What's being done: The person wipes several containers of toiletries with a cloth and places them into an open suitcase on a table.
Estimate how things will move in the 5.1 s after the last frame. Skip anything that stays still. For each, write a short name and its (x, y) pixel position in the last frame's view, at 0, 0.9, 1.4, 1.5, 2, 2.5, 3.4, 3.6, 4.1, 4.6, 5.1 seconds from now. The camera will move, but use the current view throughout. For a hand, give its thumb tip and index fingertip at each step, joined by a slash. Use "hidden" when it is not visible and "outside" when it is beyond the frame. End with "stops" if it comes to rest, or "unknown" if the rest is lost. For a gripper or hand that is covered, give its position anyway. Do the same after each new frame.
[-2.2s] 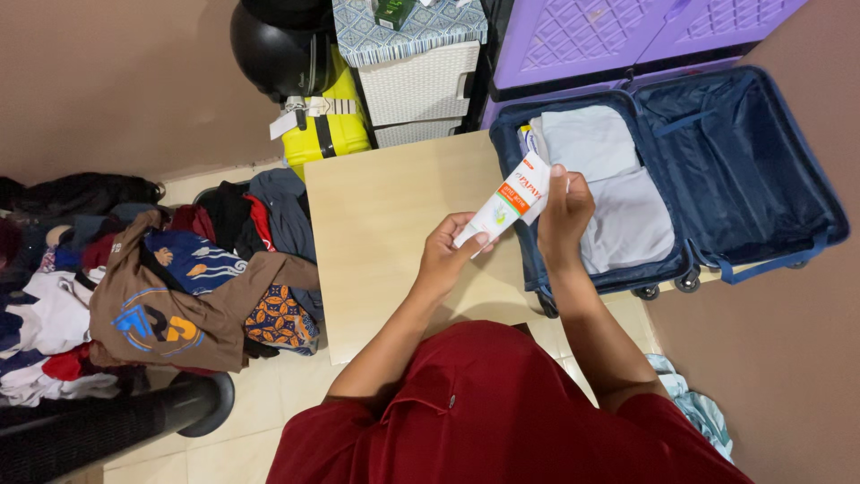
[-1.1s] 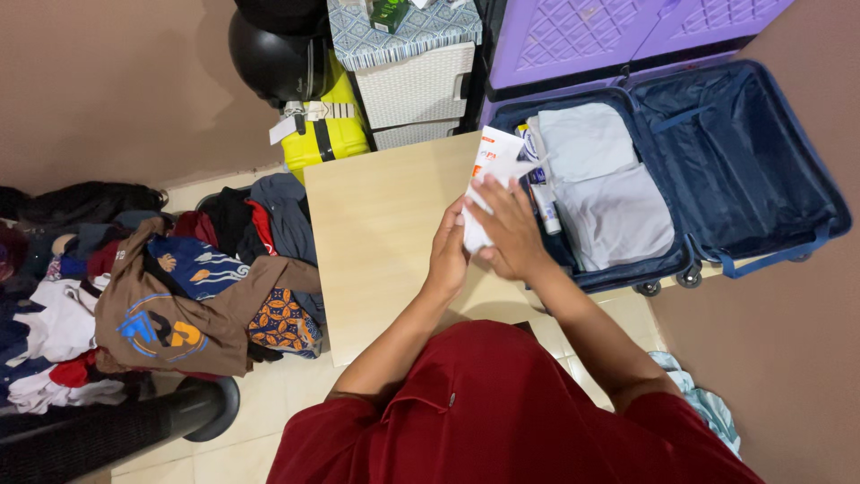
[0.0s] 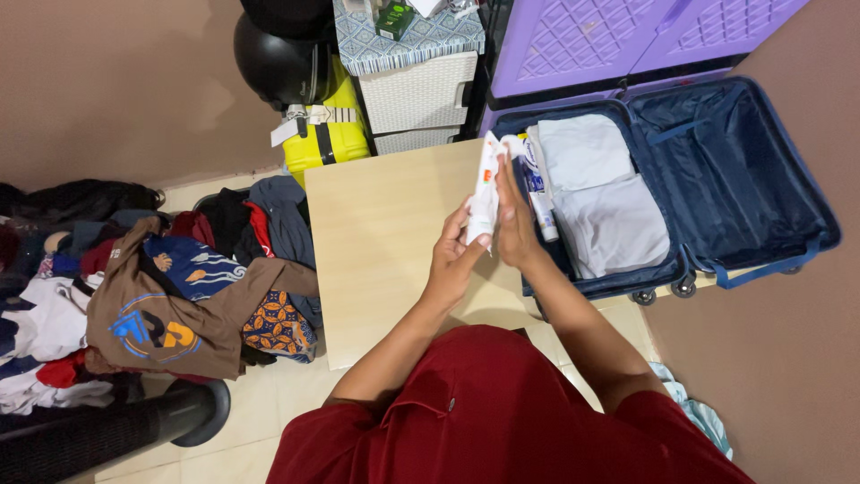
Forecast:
white tube with orange and green label: (484, 191) (492, 207) (484, 198) (488, 201) (481, 204) (500, 220) (552, 211) (554, 211) (535, 217) (527, 202) (531, 202)
white wiping cloth: (508, 151) (460, 189) (490, 186) (517, 176) (512, 183) (521, 169) (629, 205) (643, 204) (631, 210) (630, 226) (624, 228)
left hand: (487, 237)/(472, 198) (457, 224)/(488, 223) (491, 238)/(473, 215) (497, 247)/(473, 214) (462, 221)/(476, 222) (470, 229)/(510, 250) (570, 231)/(552, 228) (573, 234)/(556, 234) (547, 233)/(530, 233) (541, 220)/(521, 217) (541, 233)/(523, 218)
right hand: (508, 208)/(500, 158) (511, 190)/(495, 179) (495, 197)/(495, 180) (505, 188)/(507, 174) (507, 198)/(499, 183) (535, 174)/(533, 161) (629, 210)/(630, 196) (642, 210)/(644, 197) (633, 213)/(632, 198) (631, 228)/(629, 215) (627, 229)/(623, 217)

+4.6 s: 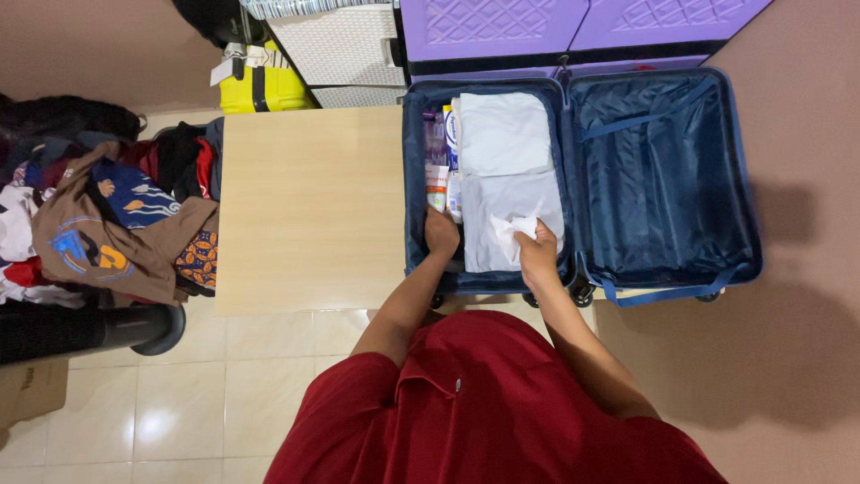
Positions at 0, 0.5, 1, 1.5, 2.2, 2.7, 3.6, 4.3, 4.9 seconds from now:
white wiping cloth: (513, 231) (507, 233) (502, 228) (468, 212) (400, 215) (367, 221) (380, 228) (384, 232) (389, 230)
left hand: (447, 209)/(429, 203) (443, 224)/(427, 204) (444, 224)/(427, 205) (457, 215)/(455, 203) (390, 239)/(385, 215) (372, 224)/(366, 218) (384, 229)/(381, 226) (388, 234)/(384, 231) (393, 229)/(390, 223)
right hand: (515, 234)/(514, 219) (510, 235)/(508, 220) (505, 230)/(503, 218) (468, 218)/(462, 206) (415, 213)/(405, 211) (439, 221)/(449, 218) (444, 206)/(427, 212) (439, 207)/(425, 218) (436, 219)/(443, 216)

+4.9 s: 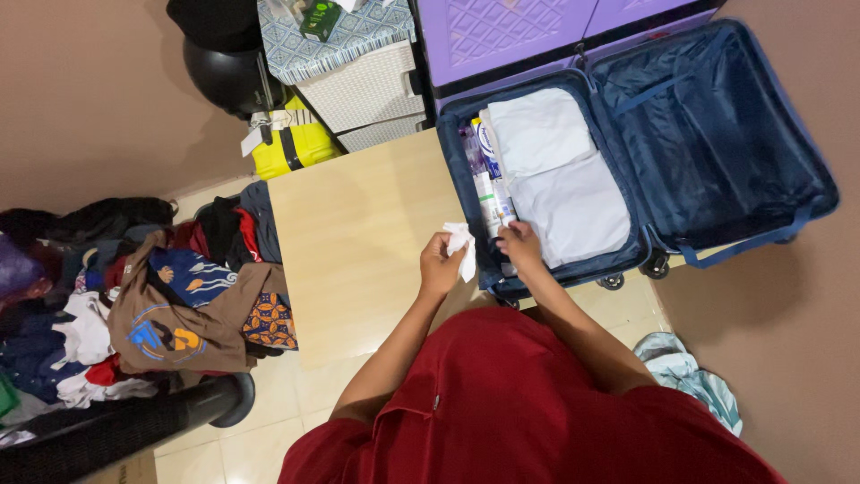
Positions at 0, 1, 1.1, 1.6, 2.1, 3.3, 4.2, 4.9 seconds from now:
white tube with orange and green label: (486, 203) (486, 192) (485, 189) (482, 188) (494, 227) (494, 237) stops
white wiping cloth: (461, 246) (563, 228) (566, 231) (573, 234) (572, 230) (575, 233) (572, 236) (551, 241)
pale grey toiletry tube: (504, 202) (504, 202) (504, 202) (504, 202) (504, 202) (506, 220) (508, 231) (518, 245)
left hand: (465, 244)/(460, 239) (518, 241)/(518, 215) (512, 229)/(511, 209) (503, 215)/(496, 196) (518, 251)/(503, 233) (515, 247)/(513, 239) (515, 243)/(497, 214) (522, 242)/(513, 215)
right hand: (498, 226)/(501, 222) (570, 228)/(567, 215) (574, 233)/(570, 219) (594, 215)/(582, 216) (587, 211)/(577, 214) (591, 216)/(582, 218) (588, 218)/(579, 220) (564, 222)/(555, 224)

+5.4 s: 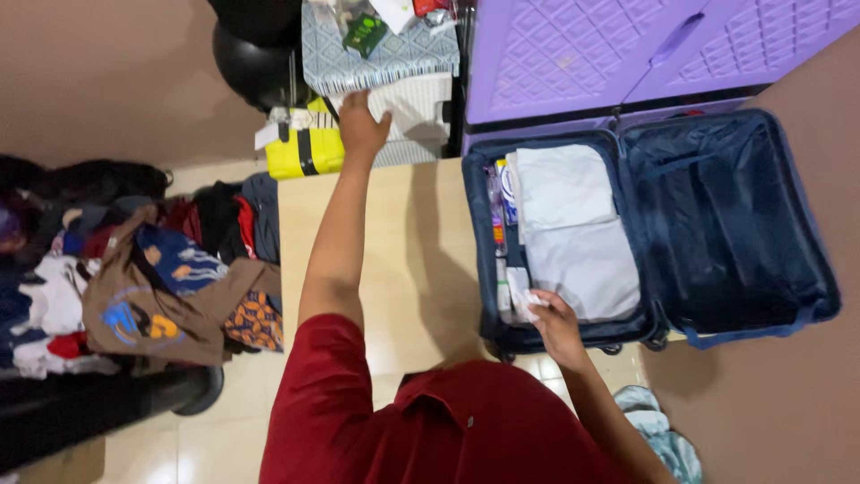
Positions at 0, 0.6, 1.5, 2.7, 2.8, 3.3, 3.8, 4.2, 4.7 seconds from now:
white wiping cloth: (532, 302) (510, 315) (387, 269) (370, 320) (367, 318) (377, 282) (380, 285) (384, 298) (383, 297)
small green box: (364, 34) (354, 36) (392, 265) (353, 281) (352, 280) (368, 297) (372, 299) (372, 290) (363, 290)
left hand: (387, 114)/(366, 90) (365, 57)/(346, 45) (382, 276)/(405, 249) (354, 302)/(376, 258) (356, 299)/(373, 256) (376, 295)/(380, 260) (384, 300)/(382, 257) (383, 295)/(384, 252) (382, 295)/(373, 253)
right hand: (533, 307)/(531, 293) (510, 316)/(516, 305) (395, 276)/(385, 252) (377, 331)/(368, 308) (371, 331)/(363, 310) (386, 295)/(376, 271) (388, 298)/(376, 276) (390, 292)/(373, 278) (389, 302)/(382, 289)

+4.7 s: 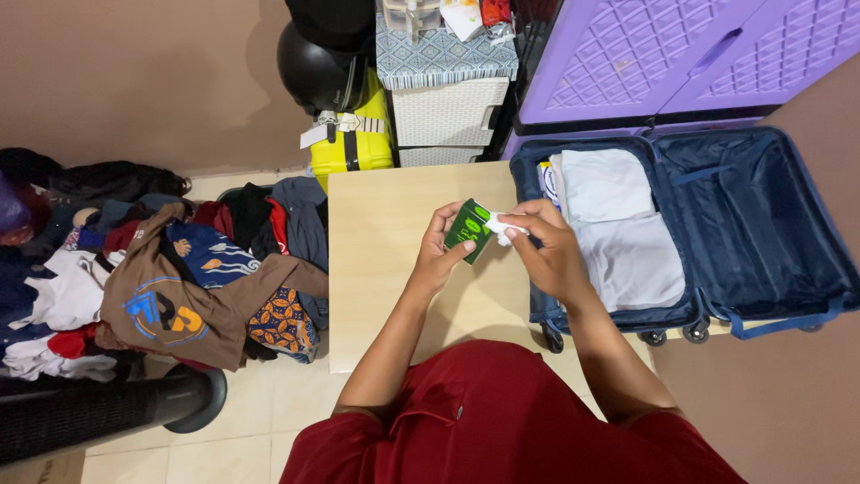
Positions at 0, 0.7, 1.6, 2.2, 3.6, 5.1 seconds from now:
white wiping cloth: (504, 227) (509, 218) (490, 213) (475, 206) (495, 231) (641, 270)
small green box: (469, 230) (460, 222) (463, 226) (470, 232) (457, 222) (558, 224)
left hand: (473, 244)/(465, 206) (467, 235)/(451, 212) (469, 229)/(456, 215) (442, 219)/(460, 198) (432, 219)/(463, 205) (564, 229)/(547, 214)
right hand: (510, 231)/(503, 219) (515, 220)/(514, 209) (502, 220)/(502, 210) (492, 219)/(482, 211) (497, 241)/(507, 233) (646, 267)/(651, 272)

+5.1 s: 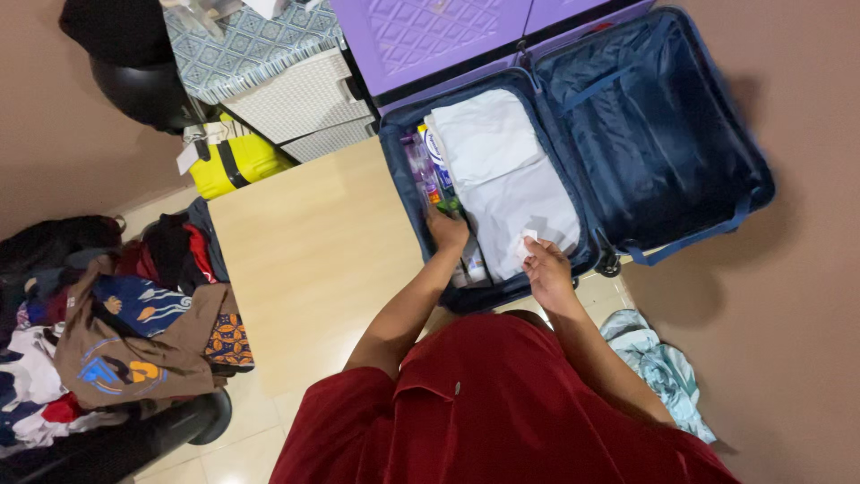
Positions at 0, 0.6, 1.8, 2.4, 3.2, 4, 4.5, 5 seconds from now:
white wiping cloth: (525, 245) (528, 238) (518, 248) (527, 256) (533, 252) (474, 262) (412, 264) (361, 296)
left hand: (455, 207)/(432, 197) (447, 205)/(437, 203) (459, 228)/(440, 197) (446, 179)/(431, 152) (444, 174)/(417, 142) (470, 230)/(427, 207) (401, 229)/(409, 225) (321, 271)/(327, 264)
right hand: (529, 240)/(537, 244) (534, 233)/(539, 231) (524, 241)/(530, 238) (534, 249)/(537, 248) (538, 244)/(540, 243) (479, 249)/(485, 248) (415, 255)/(422, 255) (359, 287)/(367, 282)

